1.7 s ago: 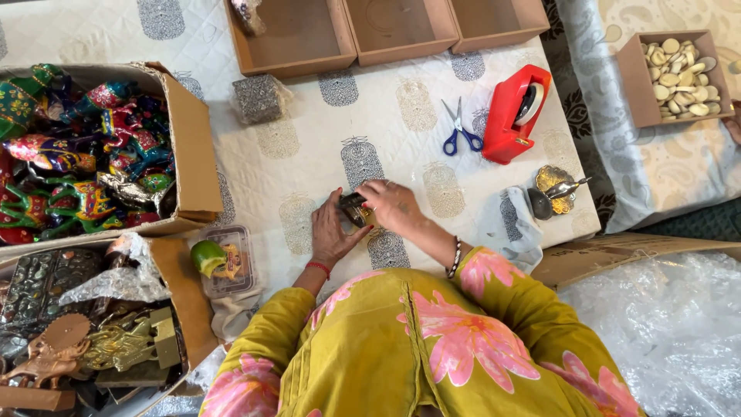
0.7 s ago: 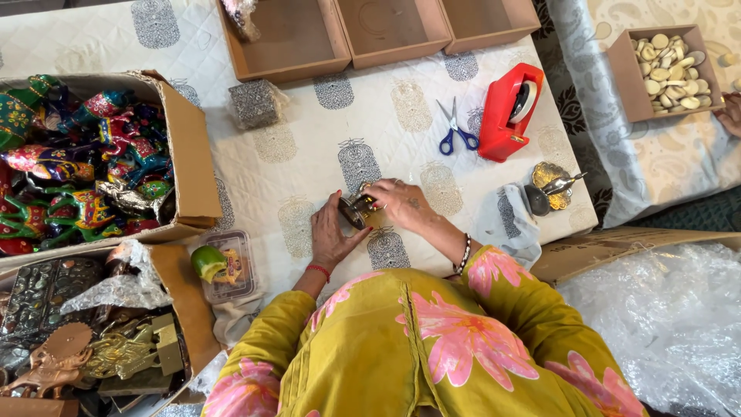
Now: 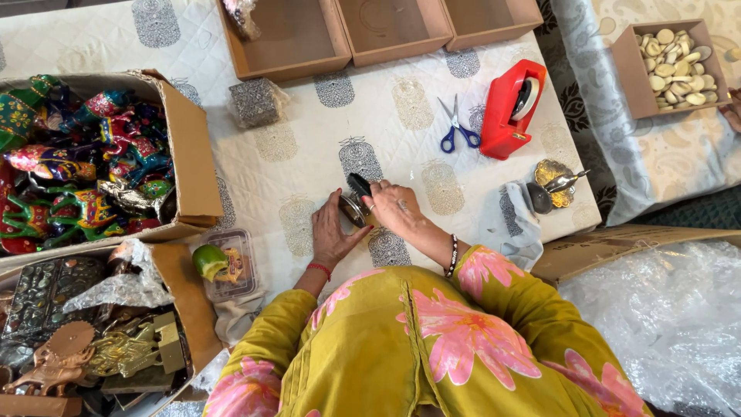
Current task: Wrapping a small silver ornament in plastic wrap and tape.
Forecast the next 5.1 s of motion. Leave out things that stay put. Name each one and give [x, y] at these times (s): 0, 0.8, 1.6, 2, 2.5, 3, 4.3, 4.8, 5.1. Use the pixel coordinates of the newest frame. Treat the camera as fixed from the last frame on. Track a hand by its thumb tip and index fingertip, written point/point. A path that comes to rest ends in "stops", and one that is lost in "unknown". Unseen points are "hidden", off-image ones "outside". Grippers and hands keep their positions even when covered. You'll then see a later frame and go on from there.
right hand: [366, 198]/[376, 190] [354, 191]/[365, 182] [391, 191]/[374, 179] [384, 196]/[364, 187] [384, 192]/[366, 184] [380, 192]/[367, 180] [394, 188]/[377, 176] [379, 188]/[368, 177] [374, 194]/[377, 185]

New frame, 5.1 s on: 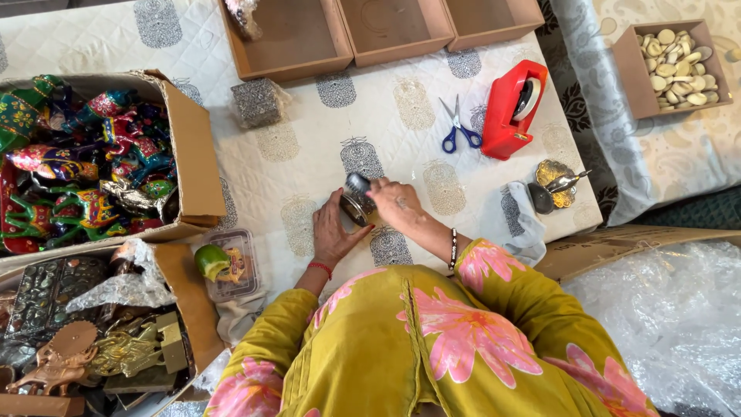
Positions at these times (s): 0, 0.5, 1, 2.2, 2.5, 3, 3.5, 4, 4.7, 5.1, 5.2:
black polishing brush: [360, 185] [364, 195] [362, 199] [378, 184] [373, 192] [381, 188] [376, 189] [374, 189] [376, 185] stops
right hand: [375, 195]/[378, 187] [369, 205]/[376, 202] [369, 210]/[376, 203] [392, 183]/[389, 185] [389, 195]/[370, 185] [396, 191]/[380, 181] [393, 185]/[387, 181] [391, 190]/[376, 179] stops

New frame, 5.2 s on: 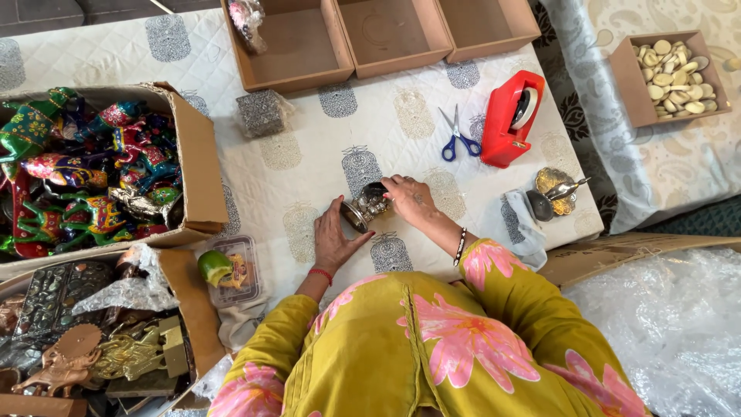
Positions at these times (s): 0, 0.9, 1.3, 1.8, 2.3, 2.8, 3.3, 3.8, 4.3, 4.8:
small silver figurine: [365, 207] [362, 209] [371, 217] [374, 228] [370, 223] [368, 227] [370, 225] [365, 227] [374, 217] [373, 216]
black polishing brush: [375, 190] [374, 196] [387, 193] [366, 212] [372, 198] [367, 210] [368, 214] [357, 203] [373, 218] [369, 218]
left hand: [373, 236]/[340, 196] [372, 234]/[335, 195] [376, 242]/[353, 203] [376, 245]/[362, 213] [377, 245]/[356, 212] [376, 246]/[356, 212] [377, 246]/[352, 210] [378, 245]/[353, 211] [376, 247]/[352, 208] [377, 247]/[350, 205]
right hand: [390, 194]/[380, 183] [391, 201]/[382, 188] [398, 202]/[390, 187] [393, 210]/[370, 197] [372, 210]/[379, 199] [368, 219]/[369, 210] [371, 221]/[375, 208] [363, 216]/[368, 202] [376, 226]/[378, 211] [374, 225]/[376, 208]

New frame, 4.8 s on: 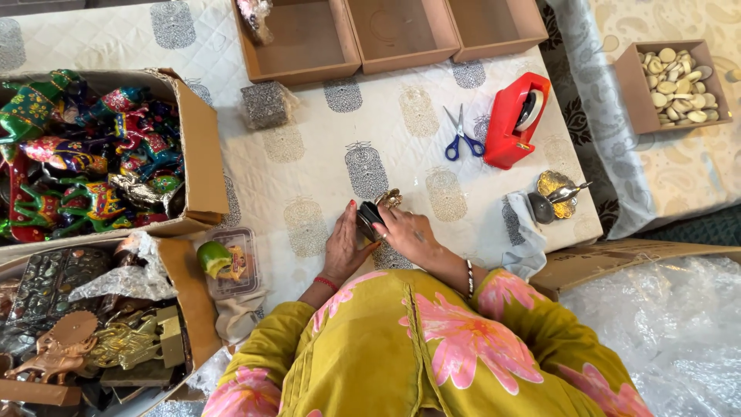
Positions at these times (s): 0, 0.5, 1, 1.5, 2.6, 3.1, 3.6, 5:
small silver figurine: [375, 214] [371, 205] [368, 205] [354, 195] [339, 206] [354, 194] [354, 213] [358, 211]
black polishing brush: [372, 217] [383, 218] [396, 228] [370, 203] [338, 187] [379, 215] [366, 200] [370, 212]
left hand: [378, 246]/[352, 203] [374, 236]/[348, 191] [369, 231]/[346, 189] [354, 208]/[332, 185] [357, 221]/[328, 189] [360, 218]/[331, 186] [366, 230]/[339, 200] [369, 234]/[342, 205]
right hand: [375, 224]/[379, 206] [387, 230]/[390, 209] [398, 237]/[399, 219] [374, 213]/[375, 196] [345, 197]/[350, 182] [386, 225]/[386, 205] [371, 208]/[374, 188] [370, 221]/[376, 207]

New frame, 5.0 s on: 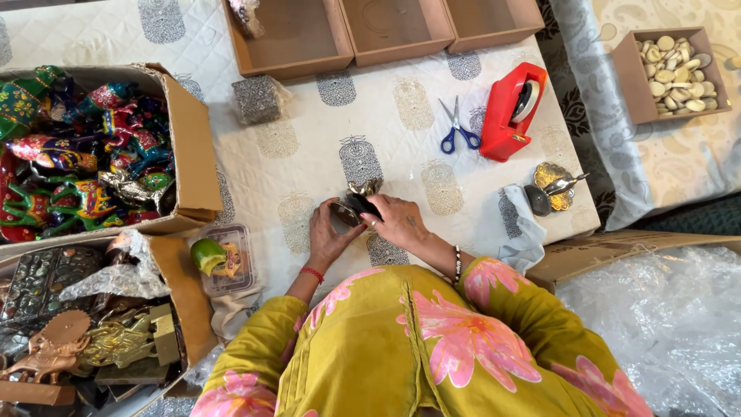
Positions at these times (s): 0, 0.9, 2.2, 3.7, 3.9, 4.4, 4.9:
small silver figurine: [352, 206] [346, 191] [350, 205] [350, 207] [353, 200] [354, 200] [349, 207]
black polishing brush: [364, 206] [389, 207] [361, 189] [363, 195] [351, 206] [350, 208] [357, 198]
left hand: [363, 228]/[336, 200] [351, 212]/[315, 192] [363, 230]/[331, 197] stops
right hand: [364, 215]/[370, 202] [392, 215]/[398, 205] [362, 199]/[369, 188] [363, 205]/[370, 193] [356, 215]/[363, 201] [353, 216]/[360, 203] [359, 208]/[368, 196]

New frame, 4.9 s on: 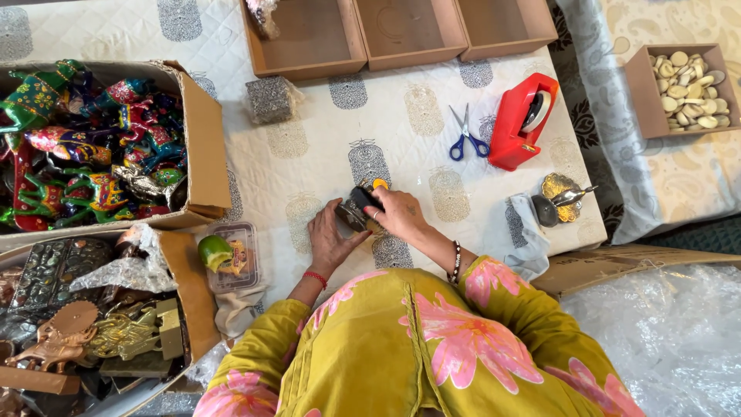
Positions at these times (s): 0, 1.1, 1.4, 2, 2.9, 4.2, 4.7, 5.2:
small silver figurine: [357, 208] [362, 201] [357, 208] [365, 201] [354, 195] [356, 202] [371, 215] [372, 215]
black polishing brush: [366, 200] [361, 207] [369, 199] [358, 211] [413, 214] [412, 206] [389, 194] [386, 193]
left hand: [369, 235]/[341, 201] [370, 235]/[340, 200] [370, 236]/[340, 200] [369, 235]/[340, 200] [364, 219]/[332, 187] [358, 224]/[332, 189] [373, 242]/[349, 201] [374, 241]/[349, 201]
right hand: [368, 210]/[376, 198] [363, 214]/[370, 202] [370, 208]/[378, 197] [363, 219]/[370, 207] [415, 207]/[415, 210] [412, 203]/[416, 199] [396, 200]/[388, 188] [391, 199]/[387, 188]

